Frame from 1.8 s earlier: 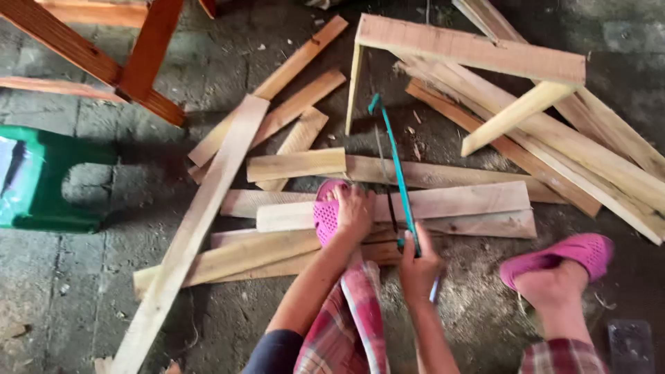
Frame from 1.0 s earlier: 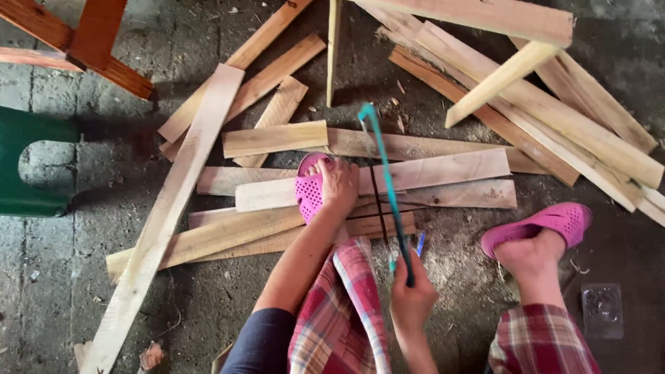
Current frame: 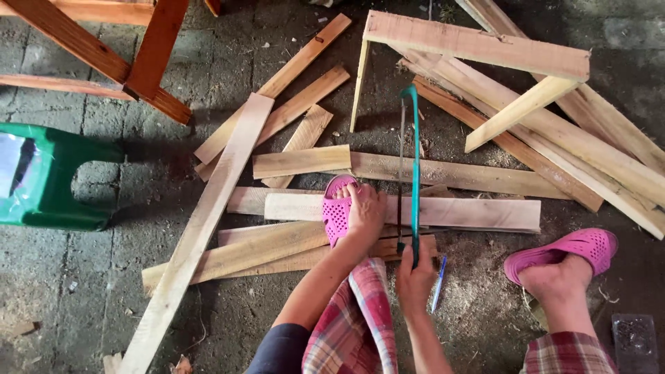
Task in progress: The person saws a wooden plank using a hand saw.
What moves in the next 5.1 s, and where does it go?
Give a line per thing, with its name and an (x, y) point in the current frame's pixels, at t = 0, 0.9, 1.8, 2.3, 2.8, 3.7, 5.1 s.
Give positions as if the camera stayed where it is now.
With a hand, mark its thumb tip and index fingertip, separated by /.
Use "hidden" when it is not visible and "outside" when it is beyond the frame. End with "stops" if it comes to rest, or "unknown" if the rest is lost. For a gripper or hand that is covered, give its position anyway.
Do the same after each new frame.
teal hacksaw: (415, 177) (416, 208) (414, 190) (415, 189) (411, 186) (411, 202) (417, 199)
left hand: (372, 219)/(375, 192) (377, 208)/(377, 198) (380, 205)/(377, 197) (380, 209)/(377, 199) (379, 211)/(379, 194) (382, 200)/(378, 194) (381, 202)/(376, 195)
right hand: (408, 249)/(411, 237) (407, 285)/(422, 261) (410, 258)/(422, 236) (410, 258)/(423, 236) (409, 248)/(421, 227) (405, 279)/(416, 260) (403, 278)/(401, 279)

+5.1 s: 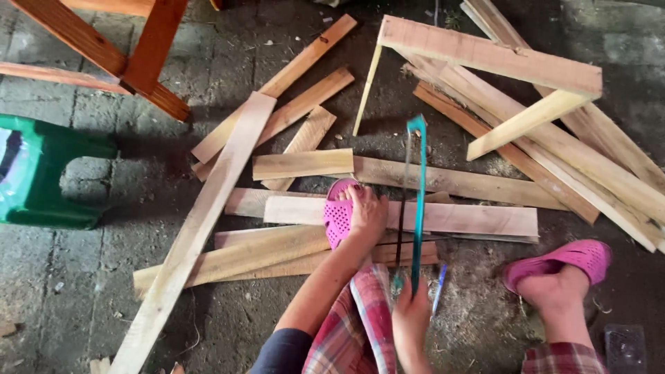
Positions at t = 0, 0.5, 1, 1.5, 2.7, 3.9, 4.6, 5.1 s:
teal hacksaw: (419, 206) (412, 202) (415, 193) (416, 193) (421, 227) (442, 316) (433, 310) (437, 304)
pale wooden plank with cut marks: (400, 215) (401, 216) (401, 215) (403, 214) (407, 214) (423, 268) (423, 268) (420, 243)
left hand: (382, 208)/(377, 201) (379, 215)/(378, 197) (378, 214)/(376, 197) (380, 214)/(377, 201) (384, 211)/(382, 200) outside (322, 358)/(330, 304) (365, 256)/(365, 210)
right hand: (405, 286)/(403, 286) (404, 282)/(403, 275) (406, 271)/(405, 264) (408, 270)/(407, 260) (410, 311)/(411, 303) (421, 371)/(419, 363) (418, 372)/(418, 369) outside/(422, 373)

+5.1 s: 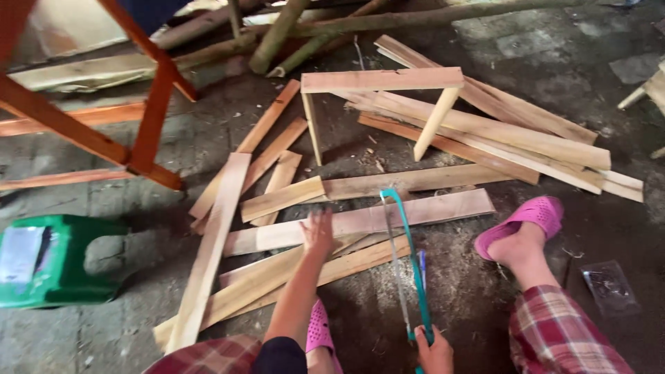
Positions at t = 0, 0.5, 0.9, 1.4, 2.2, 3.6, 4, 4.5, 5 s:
teal hacksaw: (414, 270) (415, 271) (441, 285) (436, 286) (439, 266) (416, 256) (412, 256) (407, 263) (404, 282)
pale wooden plank with cut marks: (374, 219) (366, 226) (358, 236) (361, 257) (359, 228) (362, 229) (365, 229) (370, 235) (377, 251)
left hand: (341, 247)/(329, 210) (345, 256)/(330, 231) (340, 262)/(324, 239) (343, 287)/(350, 265) (349, 257)/(333, 225) (346, 253)/(340, 217) (350, 258)/(345, 227) (335, 256)/(345, 226) (361, 335)/(354, 307)
right hand: (419, 334)/(419, 333) (414, 330)/(412, 332) (429, 345)/(426, 345) (425, 347)/(422, 349) (425, 327)/(425, 328) (406, 317)/(405, 318) (407, 320)/(407, 320) (407, 320)/(406, 320) (409, 333)/(408, 332)

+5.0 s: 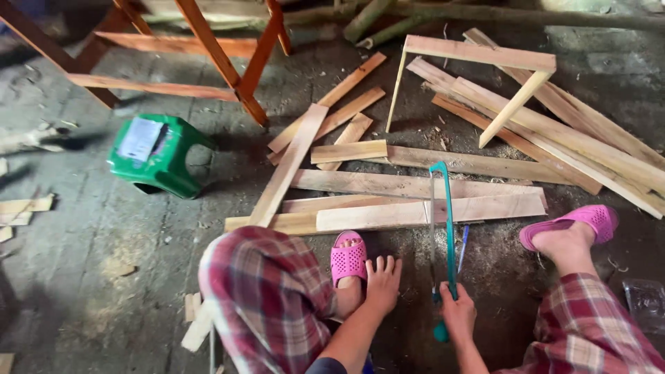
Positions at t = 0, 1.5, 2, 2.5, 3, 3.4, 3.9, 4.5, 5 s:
teal hacksaw: (449, 244) (448, 221) (445, 208) (440, 206) (436, 206) (436, 212) (429, 212) (429, 212) (434, 214)
left hand: (395, 284)/(395, 258) (398, 232)/(401, 203) (403, 229)/(398, 206) (400, 227)/(396, 206) (396, 219)/(395, 210) (396, 225)/(395, 209) stops
right hand: (444, 287)/(442, 288) (452, 267)/(450, 268) (451, 256)/(450, 261) (444, 253)/(447, 256) (442, 257)/(446, 261) (444, 264)/(445, 270) stops

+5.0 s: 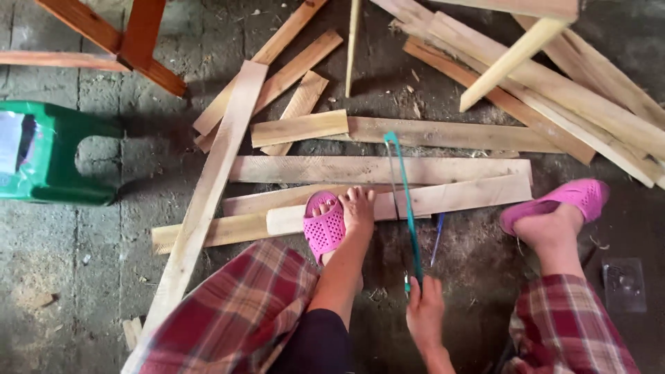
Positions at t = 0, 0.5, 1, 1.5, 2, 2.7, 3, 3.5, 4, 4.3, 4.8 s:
teal hacksaw: (408, 213) (415, 216) (407, 175) (403, 189) (399, 188) (411, 209) (409, 212) (403, 176) (401, 190) (402, 185) (416, 192)
right hand: (413, 283)/(414, 286) (422, 289)/(423, 293) (408, 239)/(413, 253) (410, 266)/(410, 267) (406, 256)/(408, 258) (415, 278)/(417, 284) (421, 279)/(420, 276) (417, 238)/(410, 243) (414, 254)/(405, 257) (418, 249)/(407, 251) (424, 250)/(411, 254)

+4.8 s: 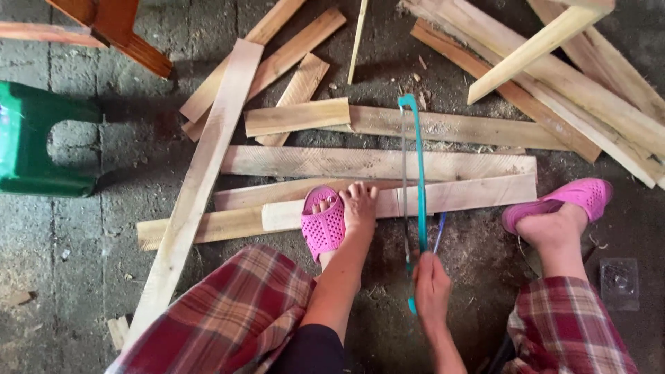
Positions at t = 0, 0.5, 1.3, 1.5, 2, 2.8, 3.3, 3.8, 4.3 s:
teal hacksaw: (420, 195) (411, 176) (419, 185) (414, 173) (415, 220) (419, 209) (409, 164) (410, 198) (406, 208)
left hand: (363, 217)/(367, 191) (370, 209)/(370, 196) (369, 204)/(371, 193) (368, 201)/(371, 194) (363, 209)/(366, 190) (363, 212)/(368, 192) (366, 202)/(371, 194) (366, 201)/(371, 195) (361, 206)/(365, 187)
right hand: (426, 259)/(411, 261) (418, 224)/(405, 227) (428, 240)/(415, 261) (423, 219)/(410, 231) (425, 272)/(413, 278) (431, 264)/(417, 262) (418, 216)/(408, 237) (423, 254)/(409, 258) (416, 277)/(407, 275)

